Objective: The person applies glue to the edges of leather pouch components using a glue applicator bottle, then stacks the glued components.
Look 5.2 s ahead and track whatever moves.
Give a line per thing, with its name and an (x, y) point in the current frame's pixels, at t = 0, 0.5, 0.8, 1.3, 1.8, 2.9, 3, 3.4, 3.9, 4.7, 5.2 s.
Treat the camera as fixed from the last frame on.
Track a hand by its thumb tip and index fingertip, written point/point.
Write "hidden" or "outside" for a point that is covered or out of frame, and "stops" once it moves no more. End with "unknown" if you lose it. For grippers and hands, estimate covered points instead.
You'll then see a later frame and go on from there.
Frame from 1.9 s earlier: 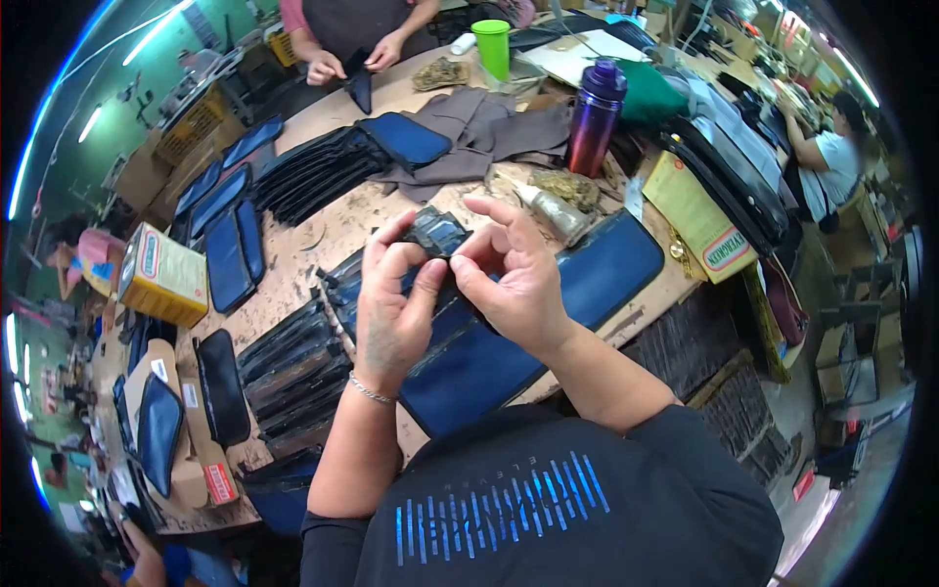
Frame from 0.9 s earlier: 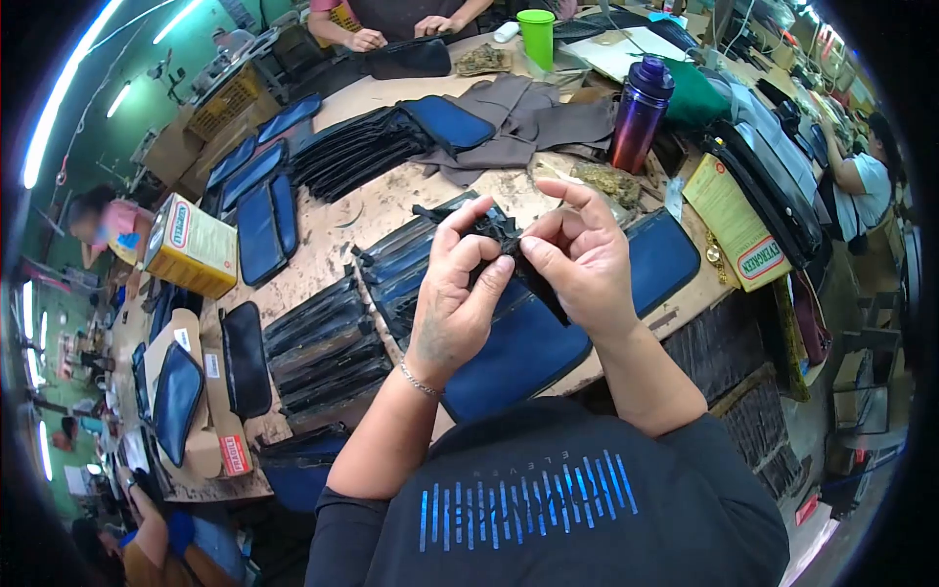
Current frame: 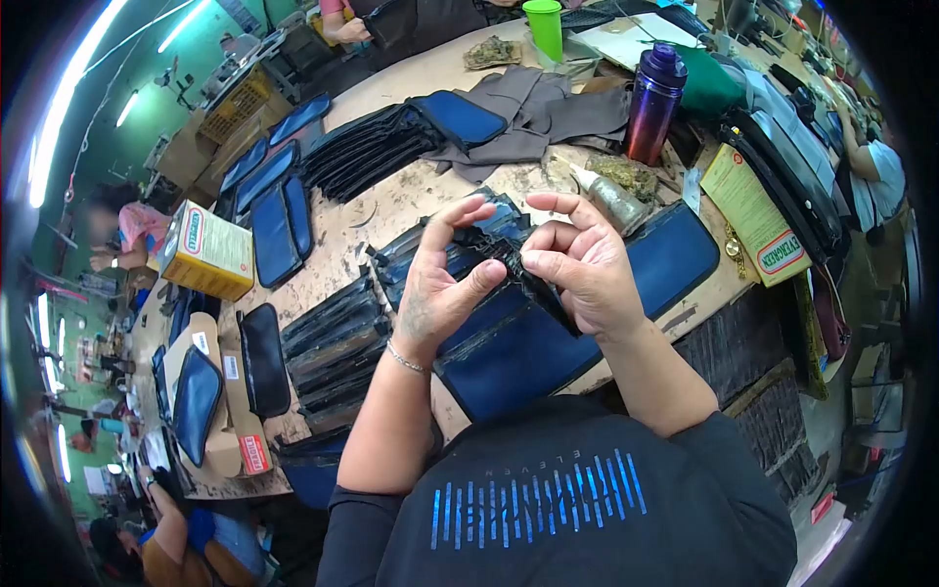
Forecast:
blue leather pouch panel with black edging: (522, 273) (570, 256) (711, 271) (685, 297) (691, 274) stops
left hand: (503, 257)/(488, 245) (521, 241)/(492, 242) (589, 298)/(565, 230) (431, 298)/(470, 305) (465, 370)/(448, 329) (601, 309)/(587, 274) (600, 310)/(585, 276) (596, 306)/(588, 272) (590, 311)/(582, 275) unknown
right hand: (534, 255)/(532, 199) (614, 247)/(621, 187) (621, 293)/(620, 260) (740, 279)/(765, 260) (591, 275)/(606, 266) (603, 271)/(607, 270) (603, 270)/(608, 271) (605, 267)/(611, 255) (686, 220)/(698, 204) stops

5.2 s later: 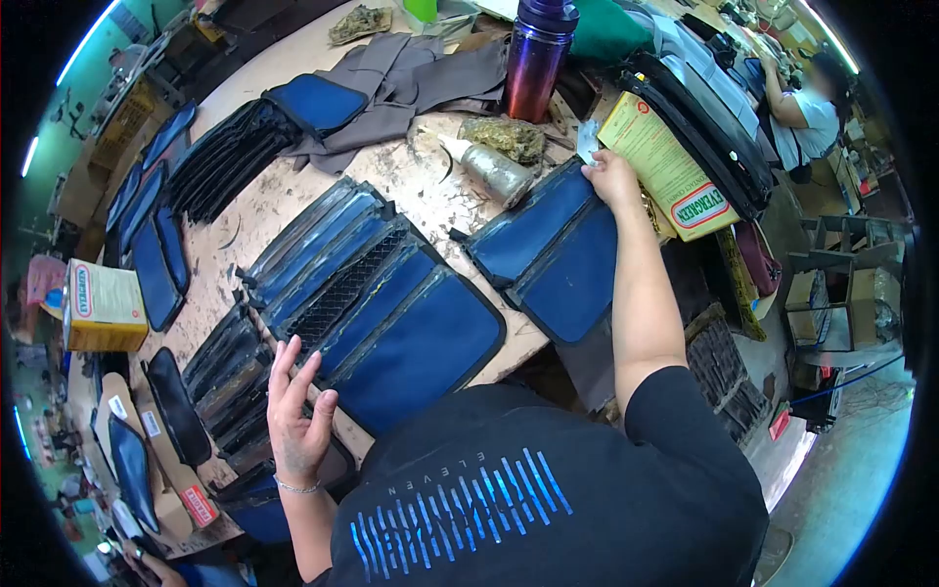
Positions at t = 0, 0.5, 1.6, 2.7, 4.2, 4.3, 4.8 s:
blue leather pouch panel with black edging: (418, 346) (418, 346) (418, 346) (427, 348) (434, 364) stops
left hand: (338, 390)/(317, 357) (374, 383)/(352, 348) (319, 396)/(308, 360) (388, 413)/(386, 383) (442, 322)/(429, 301) (439, 327)/(427, 303) (431, 340)/(422, 340)
right hand: (583, 172)/(595, 162) (588, 175)/(586, 168) (584, 145)/(609, 118) (473, 292)/(478, 281) (461, 331)/(453, 316) (458, 333)/(449, 311) (450, 341)/(440, 320)

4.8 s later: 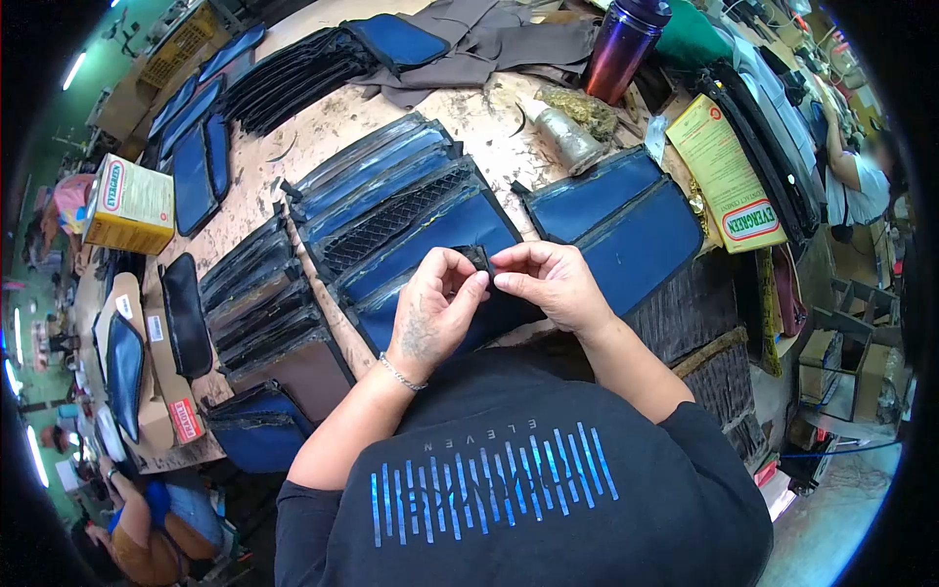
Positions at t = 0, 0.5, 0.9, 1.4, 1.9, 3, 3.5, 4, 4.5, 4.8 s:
blue leather pouch panel with black edging: (472, 314) (473, 315) (471, 315) (468, 315) (468, 318) (468, 295) (467, 295) (440, 305) stops
left hand: (482, 277)/(472, 275) (487, 283)/(473, 273) (483, 281)/(471, 272) (478, 271)/(467, 275) (478, 274)/(468, 271) (497, 220)/(496, 231) (500, 230)/(500, 229) (336, 307)/(331, 280) (360, 368)/(344, 343) (375, 361)/(353, 334)
right hand: (501, 283)/(494, 260) (502, 279)/(498, 267) (494, 267)/(490, 262) (485, 271)/(482, 270) (492, 269)/(493, 265) (525, 240)/(522, 229) (513, 233)/(508, 223) (509, 242)/(502, 224) (503, 240)/(511, 184) (379, 319)/(355, 307)

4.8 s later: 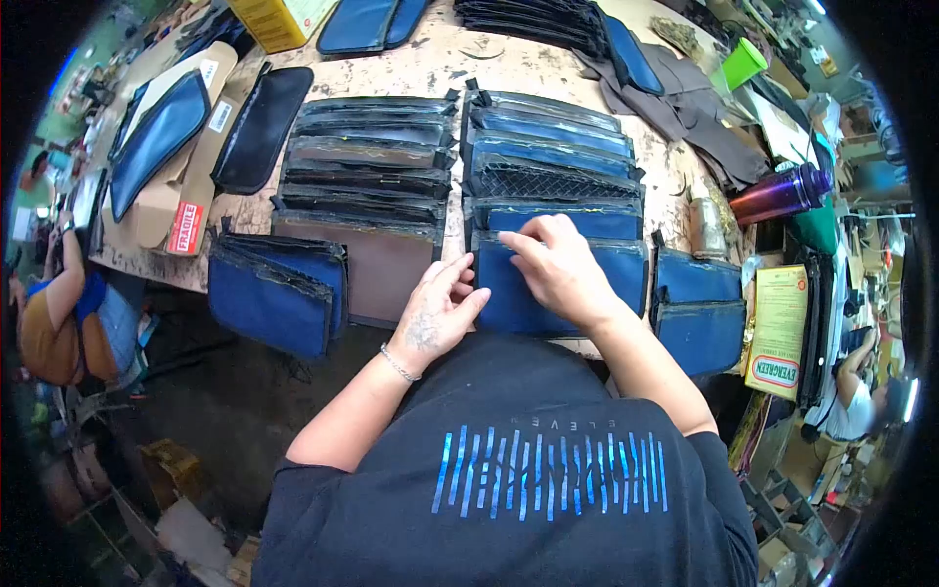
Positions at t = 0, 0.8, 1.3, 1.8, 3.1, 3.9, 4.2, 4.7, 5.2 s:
left hand: (483, 295)/(473, 257) (488, 317)/(488, 299) (471, 290)/(467, 283) (484, 279)/(487, 284) (491, 259)/(504, 256) (640, 214)/(642, 200) (631, 216)/(630, 206) (644, 214)/(628, 197) (646, 218)/(636, 205)
right hand: (523, 262)/(514, 236) (485, 261)/(494, 249) (489, 271)/(492, 246) (503, 275)/(515, 251) (531, 250)/(549, 243) (643, 231)/(653, 222) (644, 234)/(650, 232) (648, 230)/(651, 226) (645, 215)/(650, 202)

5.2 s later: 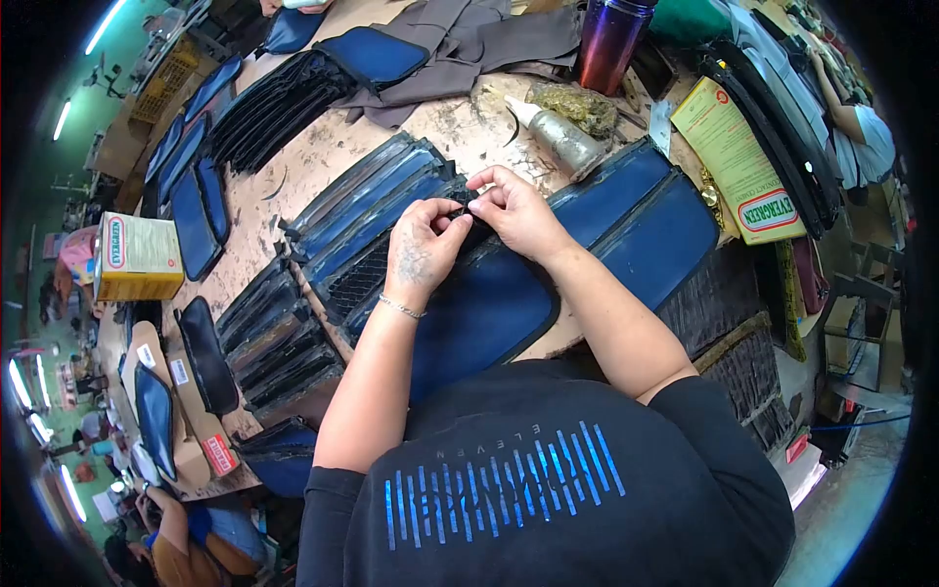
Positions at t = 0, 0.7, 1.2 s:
left hand: (468, 219)/(455, 211) (425, 282)/(408, 253) (375, 379)/(355, 357)
right hand: (474, 208)/(470, 191) (453, 159)/(447, 152) (328, 328)/(319, 333)

